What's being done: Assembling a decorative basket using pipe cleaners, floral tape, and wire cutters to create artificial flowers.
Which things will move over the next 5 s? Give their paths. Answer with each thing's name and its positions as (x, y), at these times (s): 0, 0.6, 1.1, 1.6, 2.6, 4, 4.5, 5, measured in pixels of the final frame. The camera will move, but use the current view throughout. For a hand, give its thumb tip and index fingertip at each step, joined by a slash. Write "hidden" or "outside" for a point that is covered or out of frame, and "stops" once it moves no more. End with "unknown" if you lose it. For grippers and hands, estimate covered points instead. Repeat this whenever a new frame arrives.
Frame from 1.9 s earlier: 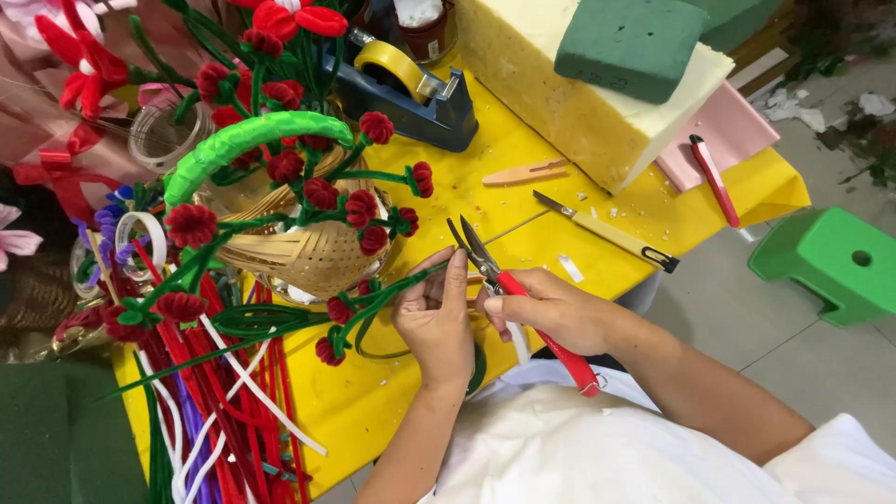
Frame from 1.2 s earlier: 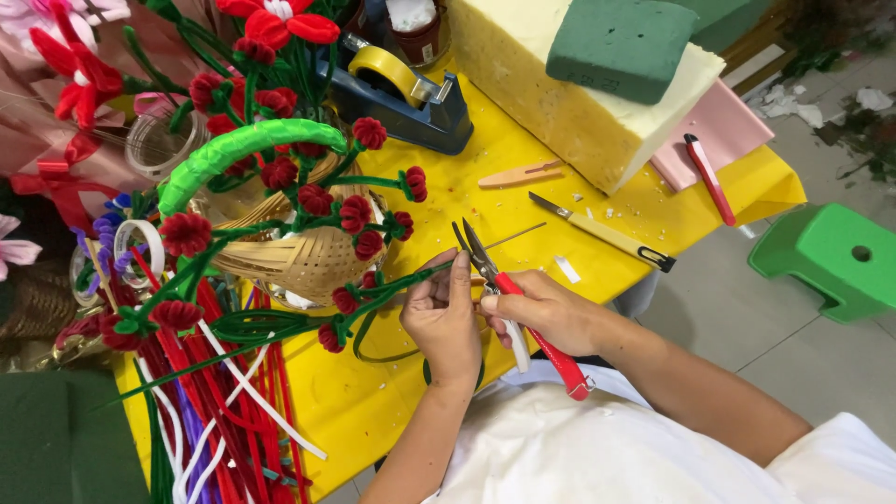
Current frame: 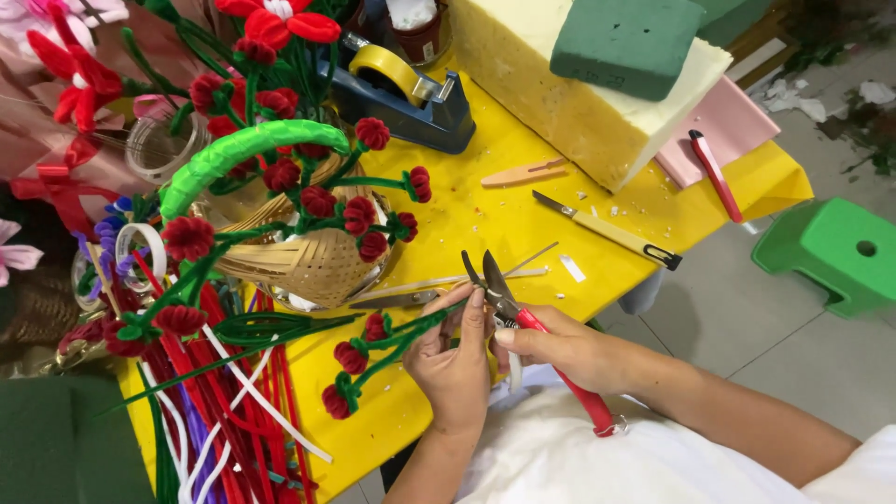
red and white handled cutters: (522, 325) (526, 304) (472, 256) (450, 205) stops
red pipe cleaner flower sprig: (378, 353) (355, 328) (321, 380) (321, 394) (316, 319) (335, 312) (245, 215) (231, 273)
wicker basket with green handle: (308, 255) (308, 255) (308, 255) (308, 255) (308, 255) (308, 255) (296, 263) (297, 270)
left hand: (475, 295)/(474, 293) (456, 289)/(455, 282) (419, 361)/(410, 342) (410, 367)/(402, 353) (370, 355)/(322, 330) (271, 346)/(233, 336) (320, 271)/(246, 251) (314, 278)/(249, 254)
right hand: (497, 335)/(504, 367) (502, 309)/(510, 335) (459, 281)/(489, 245) (426, 364)/(416, 347) (357, 351)/(337, 334) (303, 341)/(292, 301) (242, 236)/(231, 243) (274, 237)/(238, 243)

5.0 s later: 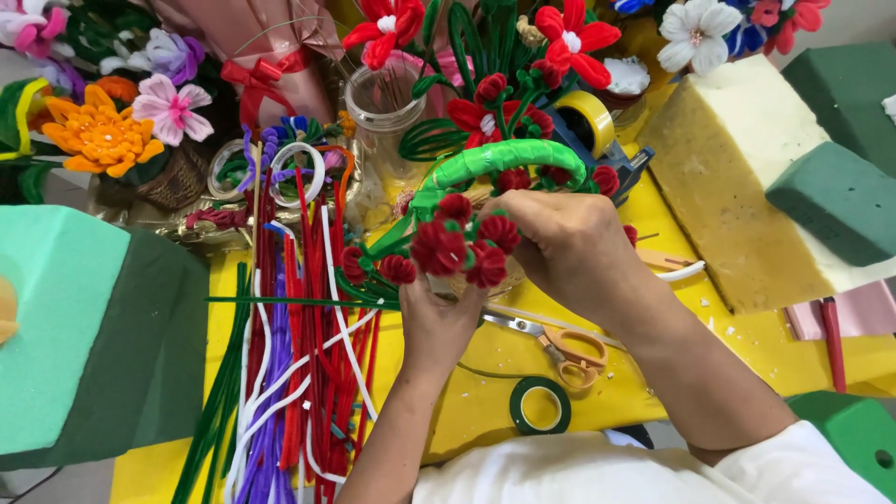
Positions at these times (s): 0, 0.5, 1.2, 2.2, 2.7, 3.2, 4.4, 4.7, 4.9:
red pipe cleaner flower sprig: (466, 245) (479, 163) (495, 196) (451, 220) (448, 219) (446, 228) (482, 219) (488, 226) (481, 217)
left hand: (489, 273)/(449, 227) (498, 283)/(441, 230) (477, 244)/(434, 216) (477, 237)/(448, 222) (496, 243)/(466, 249) (482, 237)/(436, 224) (467, 241)/(414, 204) (471, 251)/(408, 217) (464, 237)/(417, 200)
right hand: (513, 230)/(497, 225) (521, 213)/(510, 217) (507, 212)/(513, 223) (497, 229)/(506, 220) (502, 233)/(516, 238) (502, 240)/(514, 241) (529, 252)/(519, 238) (535, 243)/(536, 233) (511, 251)/(533, 243)

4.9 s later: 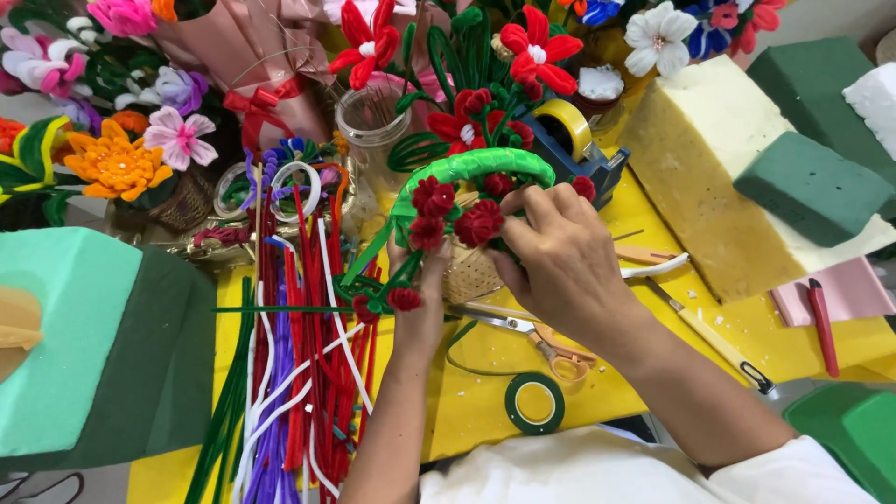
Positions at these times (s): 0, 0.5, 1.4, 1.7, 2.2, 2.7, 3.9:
red pipe cleaner flower sprig: (459, 217) (434, 219) (445, 218) (436, 225) (404, 239) (409, 247) (422, 236)
wicker basket with green handle: (469, 263) (469, 269) (482, 258) (485, 257) (485, 257) (485, 257) (494, 254)
left hand: (446, 237)/(405, 207) (450, 259)/(415, 217) (457, 270)/(461, 251) (452, 265)/(457, 260) (433, 277)/(444, 279) (456, 274)/(439, 281) (471, 255)/(415, 207)
right hand: (490, 248)/(509, 239) (491, 240)/(480, 241) (494, 254)/(490, 240) (487, 269)/(494, 246) (495, 260)/(513, 269) (497, 266)/(500, 258) (576, 245)/(590, 220)

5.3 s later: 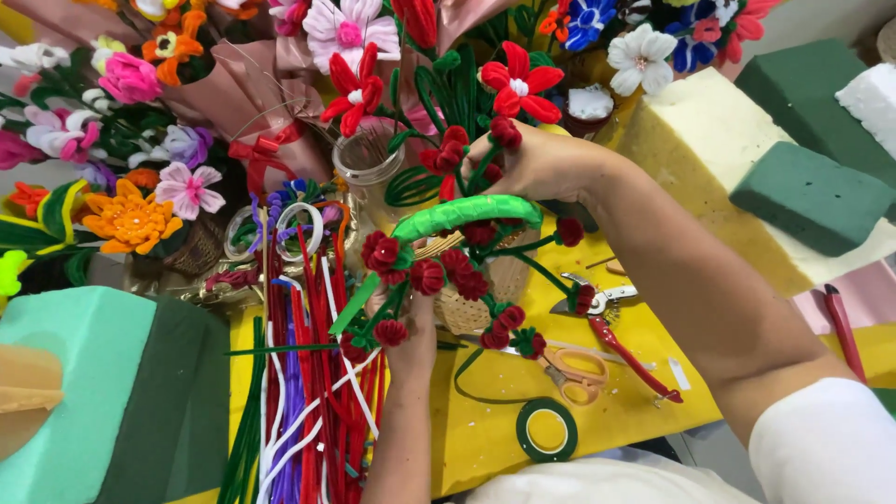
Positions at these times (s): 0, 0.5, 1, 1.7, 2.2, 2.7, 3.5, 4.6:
wicker basket with green handle: (469, 284) (471, 290) (462, 332) (486, 344) (494, 329) (491, 323) (461, 333) (456, 282)
left hand: (439, 264)/(414, 252) (439, 294)/(387, 257) (409, 336)/(370, 304) (435, 277)/(414, 294) (434, 269)/(415, 240) (441, 284)/(431, 280) (428, 277)/(340, 243) (387, 292)/(443, 280)
right hand: (473, 206)/(465, 184) (517, 165)/(503, 163) (524, 222)/(516, 201) (520, 220)/(514, 202) (522, 222)/(514, 204) (518, 233)/(509, 214) (507, 227)/(499, 203) (559, 209)/(542, 184)

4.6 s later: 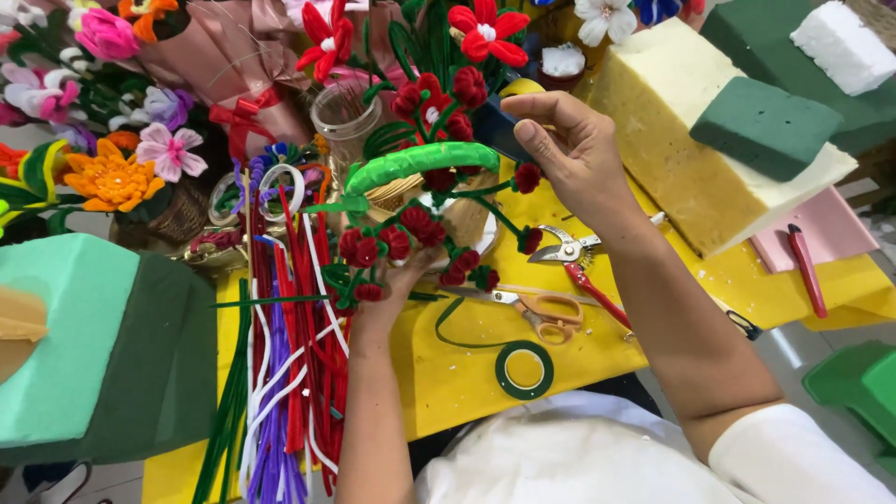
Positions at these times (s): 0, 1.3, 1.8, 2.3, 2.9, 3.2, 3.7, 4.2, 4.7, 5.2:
wicker basket with green handle: (434, 231) (396, 253) (309, 272) (283, 285) (300, 288) (372, 273) (413, 272) (430, 282) (432, 279) (391, 259)
left hand: (370, 250)/(424, 237) (415, 252)/(364, 226) (332, 284)/(277, 264) (300, 300)/(242, 284) (322, 298)/(264, 284) (385, 279)/(331, 260) (432, 295)/(362, 265) (438, 305)/(409, 266) (441, 300)/(407, 260) (410, 246)/(369, 258)
right hand: (518, 127)/(503, 109) (453, 242)/(467, 174) (539, 219)/(537, 206) (455, 216)/(451, 205) (441, 214)/(437, 194) (457, 217)/(452, 190) (499, 177)/(475, 173) (468, 195)/(445, 196) (523, 155)/(465, 179) (513, 140)/(489, 116)

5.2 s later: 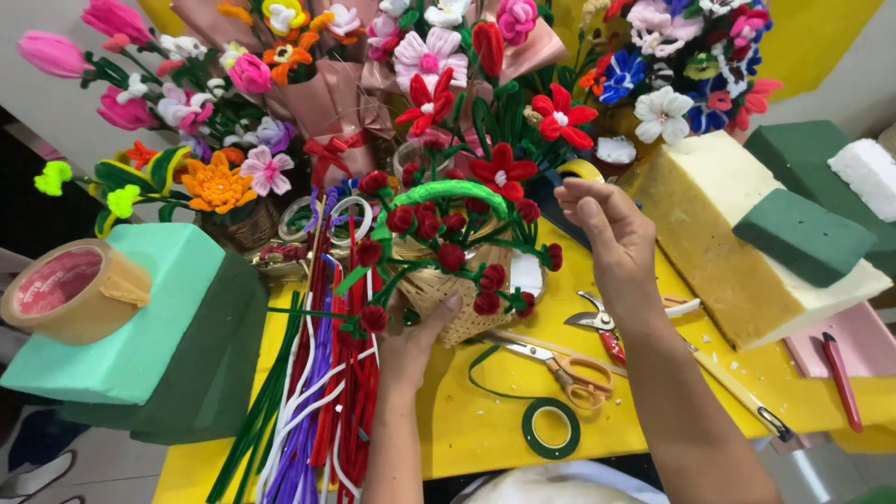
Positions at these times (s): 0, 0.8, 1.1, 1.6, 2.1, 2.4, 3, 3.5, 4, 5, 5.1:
left hand: (478, 277)/(426, 285) (483, 302)/(424, 274) (458, 320)/(420, 281) (472, 317)/(423, 276) (483, 306)/(434, 273) (484, 308)/(438, 276) (472, 312)/(425, 274) (474, 313)/(414, 273) (479, 314)/(421, 277) (460, 308)/(410, 268) (456, 320)/(415, 286)
right hand: (582, 202)/(563, 180) (479, 318)/(483, 286) (567, 250)/(556, 236) (561, 254)/(553, 238) (463, 269)/(482, 272) (452, 271)/(470, 231) (448, 274)/(441, 272) (455, 264)/(460, 269) (454, 265)/(463, 269) (571, 245)/(560, 240) (582, 233)/(566, 225)

